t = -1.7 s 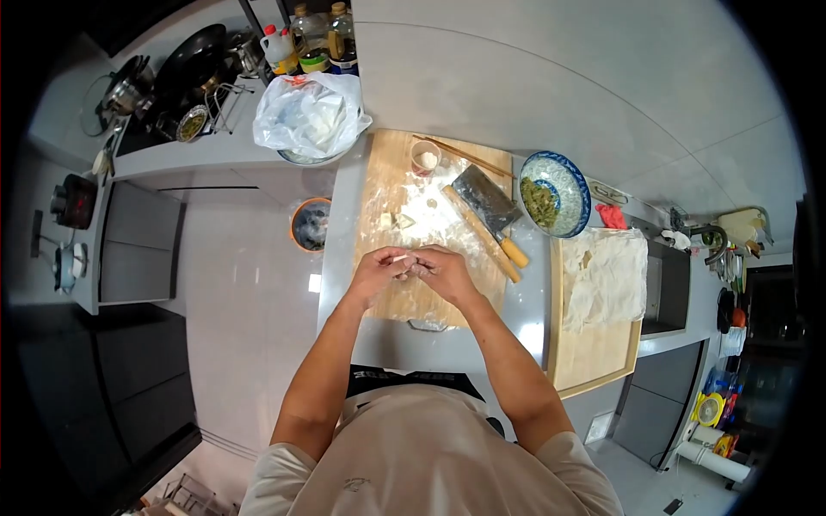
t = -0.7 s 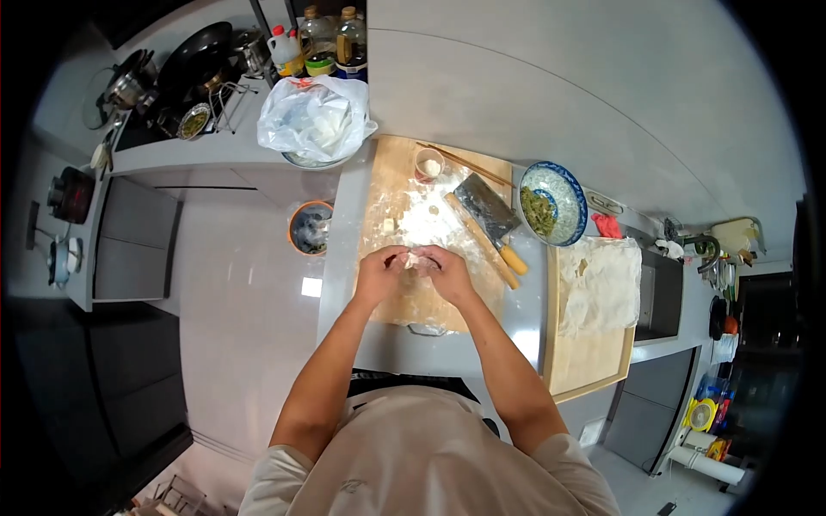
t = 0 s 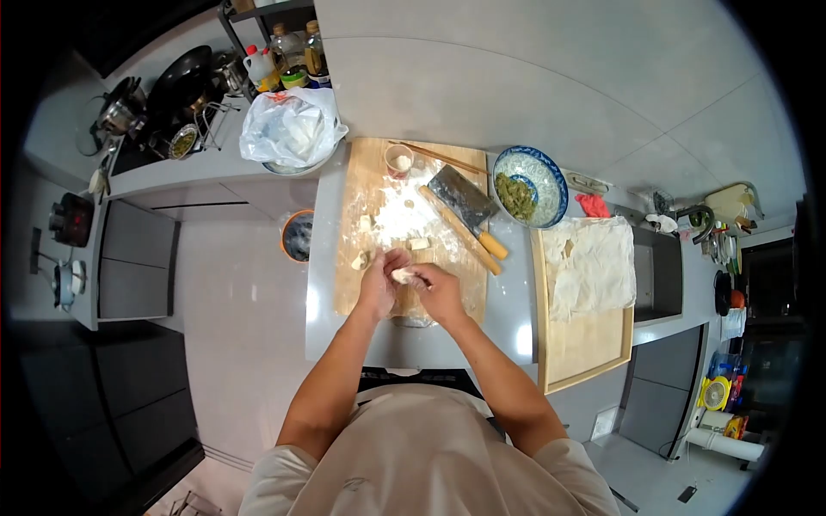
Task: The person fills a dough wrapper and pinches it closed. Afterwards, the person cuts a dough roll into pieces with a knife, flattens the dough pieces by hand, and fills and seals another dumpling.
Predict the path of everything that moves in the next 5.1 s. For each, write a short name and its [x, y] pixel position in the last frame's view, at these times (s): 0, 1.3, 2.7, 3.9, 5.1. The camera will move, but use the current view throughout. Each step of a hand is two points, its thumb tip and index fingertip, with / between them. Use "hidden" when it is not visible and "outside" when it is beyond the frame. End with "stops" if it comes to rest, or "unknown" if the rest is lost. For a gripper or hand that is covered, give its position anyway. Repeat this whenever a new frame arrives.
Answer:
small dough piece: [360, 261] [360, 261] [359, 266] [384, 259] [383, 258]
small dough piece: [401, 275] hidden [379, 258] [416, 263] [428, 248]
left hand: [386, 250]/[404, 252] [383, 231]/[424, 222] [362, 264]/[362, 254] [392, 270]/[381, 248] [357, 249]/[363, 236]
right hand: [416, 280]/[413, 265] [388, 244]/[416, 199] [387, 269]/[388, 253] [420, 271]/[432, 253] [383, 256]/[387, 234]

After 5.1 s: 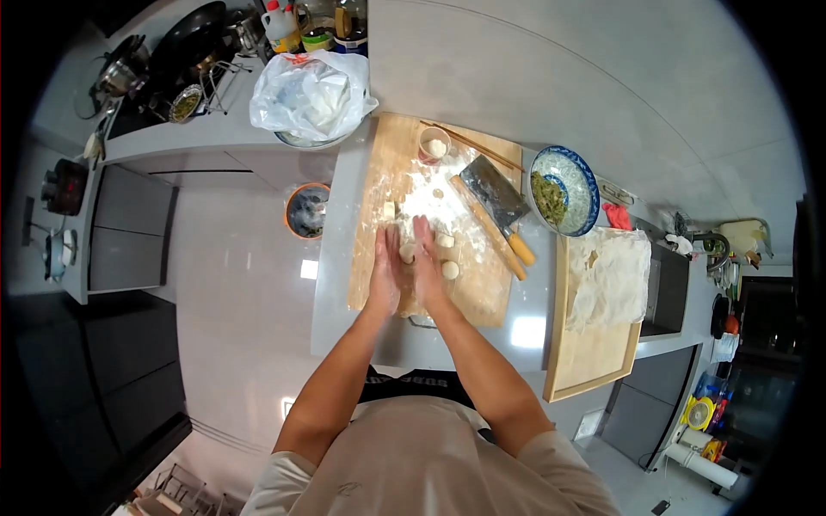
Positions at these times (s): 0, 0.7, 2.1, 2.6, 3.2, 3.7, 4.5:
small dough piece: [445, 240] [445, 240] [443, 256] [456, 262] [453, 267] [453, 253] [454, 225]
small dough piece: [408, 254] [409, 244] [421, 224] stops
left hand: [382, 243]/[386, 226] [374, 233]/[385, 207] [420, 267]/[423, 248] [426, 259]/[428, 244] [413, 262]/[417, 241] [392, 261]/[395, 238] [383, 218]/[387, 194]
right hand: [408, 252]/[414, 227] [415, 264]/[428, 237] [450, 271]/[446, 251] [448, 265]/[457, 238] [455, 271]/[461, 242] [416, 289]/[433, 255] [449, 233]/[453, 211]

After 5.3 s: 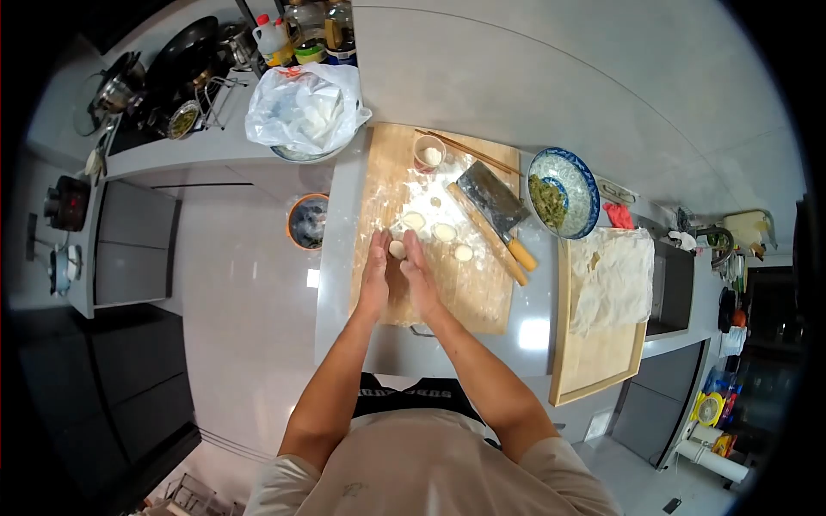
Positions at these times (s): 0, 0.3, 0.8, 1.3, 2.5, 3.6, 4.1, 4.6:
small dough piece: [398, 249] [400, 250] [396, 255] [405, 255] [417, 267] [409, 280] stops
left hand: [375, 246]/[380, 231] [373, 246]/[382, 228] [354, 255]/[351, 240] [409, 265]/[406, 244] [408, 278]/[413, 258] [374, 284]/[376, 272] [363, 291]/[370, 273] [412, 285]/[411, 270]
right hand: [406, 261]/[411, 232] [416, 253]/[415, 234] [390, 279]/[399, 246] [436, 264]/[442, 237] [434, 282]/[425, 269] [404, 289]/[413, 265] [387, 304]/[407, 271] [496, 269]/[502, 250]

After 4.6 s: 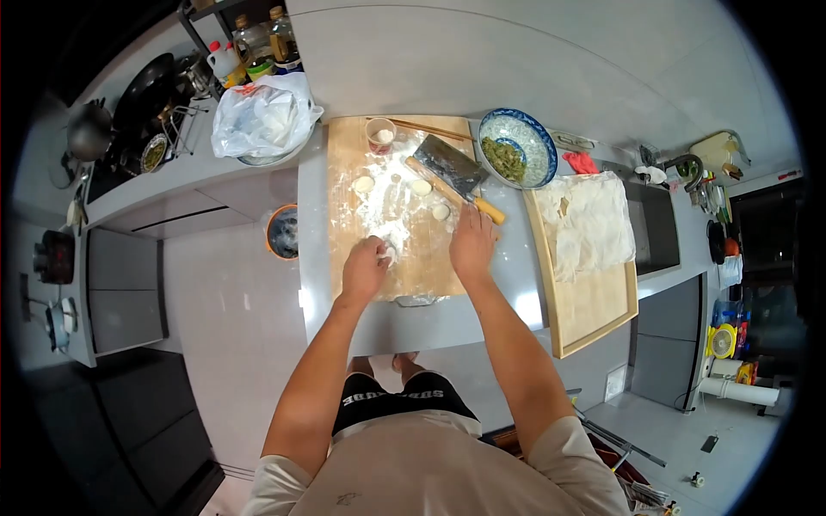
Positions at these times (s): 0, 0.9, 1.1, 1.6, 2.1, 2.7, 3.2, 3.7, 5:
small dough piece: [386, 252] [386, 248] [386, 249] [381, 255] [377, 258] [376, 260] [374, 261] [373, 254] [401, 201]
wooden rolling pin: [453, 197] [412, 273] [410, 261] [407, 270] [407, 273] [406, 281] [406, 276] [404, 265] [438, 231]
left hand: [387, 257]/[384, 243] [383, 247]/[382, 241] [381, 246]/[380, 241] [375, 247]/[371, 245] [370, 248]/[367, 245] [362, 255]/[359, 256] [368, 248]/[362, 245] [370, 249]/[366, 245] [378, 184]/[402, 176]
right hand: [464, 225]/[465, 206] [426, 281]/[422, 263] [413, 249]/[426, 219] [408, 263]/[427, 234] [406, 267]/[425, 237] [402, 279]/[419, 250] [399, 264]/[413, 234] [391, 243]/[405, 213] [444, 225]/[451, 218]

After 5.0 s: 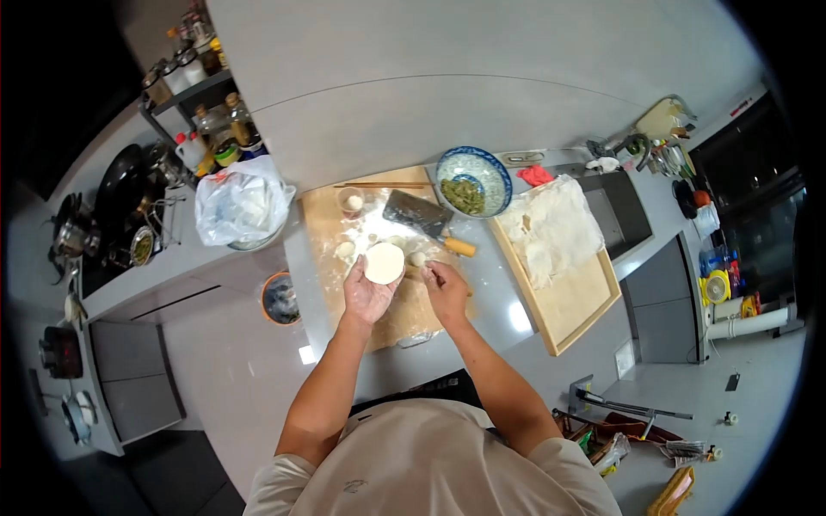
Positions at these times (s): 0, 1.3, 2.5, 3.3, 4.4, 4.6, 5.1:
small dough piece: [383, 263] [455, 217] [454, 213] [452, 221] [455, 215] stops
left hand: [360, 253]/[379, 241] [433, 202]/[451, 201] [428, 198]/[451, 197] [431, 204]/[449, 206] [427, 199]/[454, 199] stops
right hand: [423, 274]/[428, 266] [493, 200]/[491, 195] [515, 196]/[510, 196] [500, 206]/[497, 200] [501, 220]/[495, 216] [504, 219]/[498, 215] [503, 226]/[498, 215]

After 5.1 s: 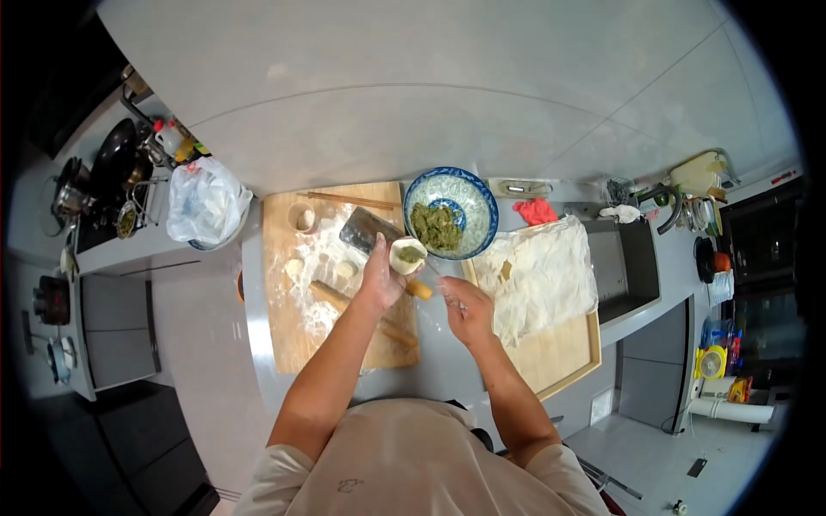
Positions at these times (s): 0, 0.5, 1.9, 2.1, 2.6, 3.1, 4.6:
small dough piece: [408, 255] [405, 253] [400, 250] [399, 247] [402, 250] [405, 259] [368, 335]
metal spoon: [436, 271] [453, 249] [428, 270] [428, 268] [450, 259] [462, 256] [441, 304]
left hand: [380, 233]/[411, 236] [385, 233]/[407, 236] [368, 230]/[403, 229] [366, 227]/[400, 227] [378, 233]/[405, 232] [405, 257]/[409, 241] [355, 309]/[379, 310]
right hand: [449, 292]/[445, 279] [454, 259]/[453, 249] [443, 288]/[440, 276] [439, 292]/[436, 280] [463, 270]/[461, 261] [473, 264]/[484, 258] [394, 360]/[377, 356]

